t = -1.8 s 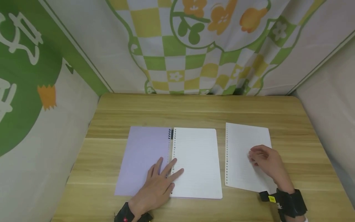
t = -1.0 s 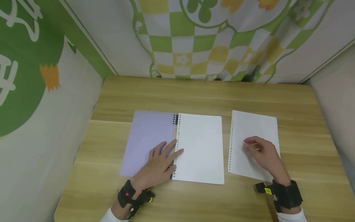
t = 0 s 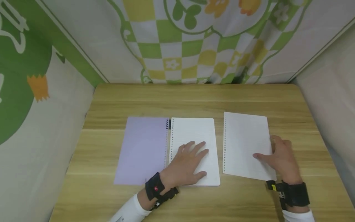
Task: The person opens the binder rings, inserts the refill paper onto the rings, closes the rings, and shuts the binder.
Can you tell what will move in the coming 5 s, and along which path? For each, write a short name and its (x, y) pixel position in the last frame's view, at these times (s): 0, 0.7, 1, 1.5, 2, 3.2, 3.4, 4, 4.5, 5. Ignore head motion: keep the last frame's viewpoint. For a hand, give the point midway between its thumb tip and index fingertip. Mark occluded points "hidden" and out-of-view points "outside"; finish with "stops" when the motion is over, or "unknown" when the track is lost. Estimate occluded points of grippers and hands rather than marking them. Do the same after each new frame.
white punched refill sheet: (247, 146) (249, 146) (250, 146) (251, 143) (234, 146) (204, 150) (200, 150) (194, 150) stops
left hand: (201, 160) (221, 170) (221, 169) (218, 149) (202, 138) (172, 138) (167, 137) (168, 138) (168, 138) (170, 133)
right hand: (256, 145) (262, 145) (263, 145) (259, 146) (244, 148) (217, 142) (214, 142) (209, 142) stops

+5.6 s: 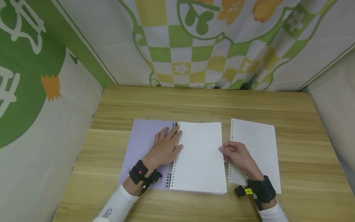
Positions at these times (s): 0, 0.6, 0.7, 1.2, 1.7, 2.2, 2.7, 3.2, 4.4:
left hand: (176, 137) (175, 158) (174, 163) (173, 169) (172, 169) (172, 167) (188, 157) (223, 177) (225, 179)
right hand: (214, 148) (214, 148) (214, 149) (214, 149) (215, 149) (226, 144) (245, 146) (261, 155) (272, 155)

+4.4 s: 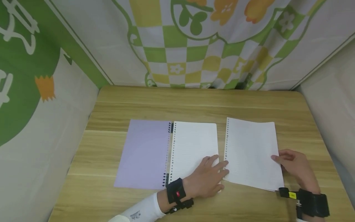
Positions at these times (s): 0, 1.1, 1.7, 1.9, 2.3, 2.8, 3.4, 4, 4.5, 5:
white punched refill sheet: (252, 154) (227, 157) (211, 157) (206, 156) (198, 155) (196, 156) stops
left hand: (220, 177) (199, 148) (183, 148) (174, 145) (168, 142) (171, 141) (172, 138) (171, 147) (170, 163) (170, 166)
right hand: (267, 153) (237, 156) (224, 151) (219, 149) (212, 149) stops

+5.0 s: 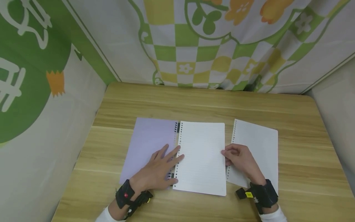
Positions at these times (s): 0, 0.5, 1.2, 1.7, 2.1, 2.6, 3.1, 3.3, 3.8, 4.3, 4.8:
white punched refill sheet: (254, 155) (254, 155) (254, 155) (254, 155) (254, 155) (255, 155) (256, 155) (256, 155) (257, 154) (261, 153) (249, 154)
left hand: (176, 166) (175, 166) (175, 161) (176, 165) (180, 162) (217, 174) (228, 190) (229, 190) (228, 190) (231, 169) (216, 149)
right hand: (217, 151) (216, 151) (218, 150) (227, 149) (243, 148) (262, 163) (262, 162) (263, 160) (269, 154) (272, 156) (259, 158)

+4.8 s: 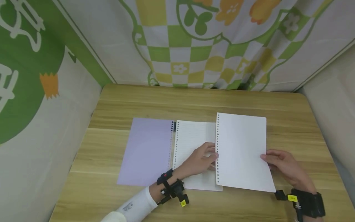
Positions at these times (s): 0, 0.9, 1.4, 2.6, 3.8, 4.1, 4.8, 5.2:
white punched refill sheet: (243, 152) (217, 157) (206, 155) (198, 154) stops
left hand: (211, 148) (189, 146) (177, 145) (174, 140) (175, 139) (173, 150) (172, 167) (172, 169)
right hand: (253, 155) (231, 151) (220, 148) (212, 146) stops

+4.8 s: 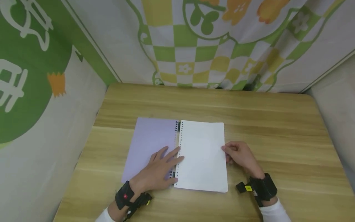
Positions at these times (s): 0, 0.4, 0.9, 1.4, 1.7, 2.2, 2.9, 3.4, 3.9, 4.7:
purple ring binder: (175, 154) (176, 154) (182, 156) stops
white punched refill sheet: (202, 155) (202, 155) (209, 158) stops
left hand: (176, 167) (175, 169) (182, 172) (175, 133) (175, 124) (176, 124) (179, 124) (180, 124) (179, 133) (178, 134)
right hand: (216, 148) (217, 149) (224, 149) (202, 130) (191, 126) (184, 124) (183, 124) (183, 125) (183, 132) (183, 133)

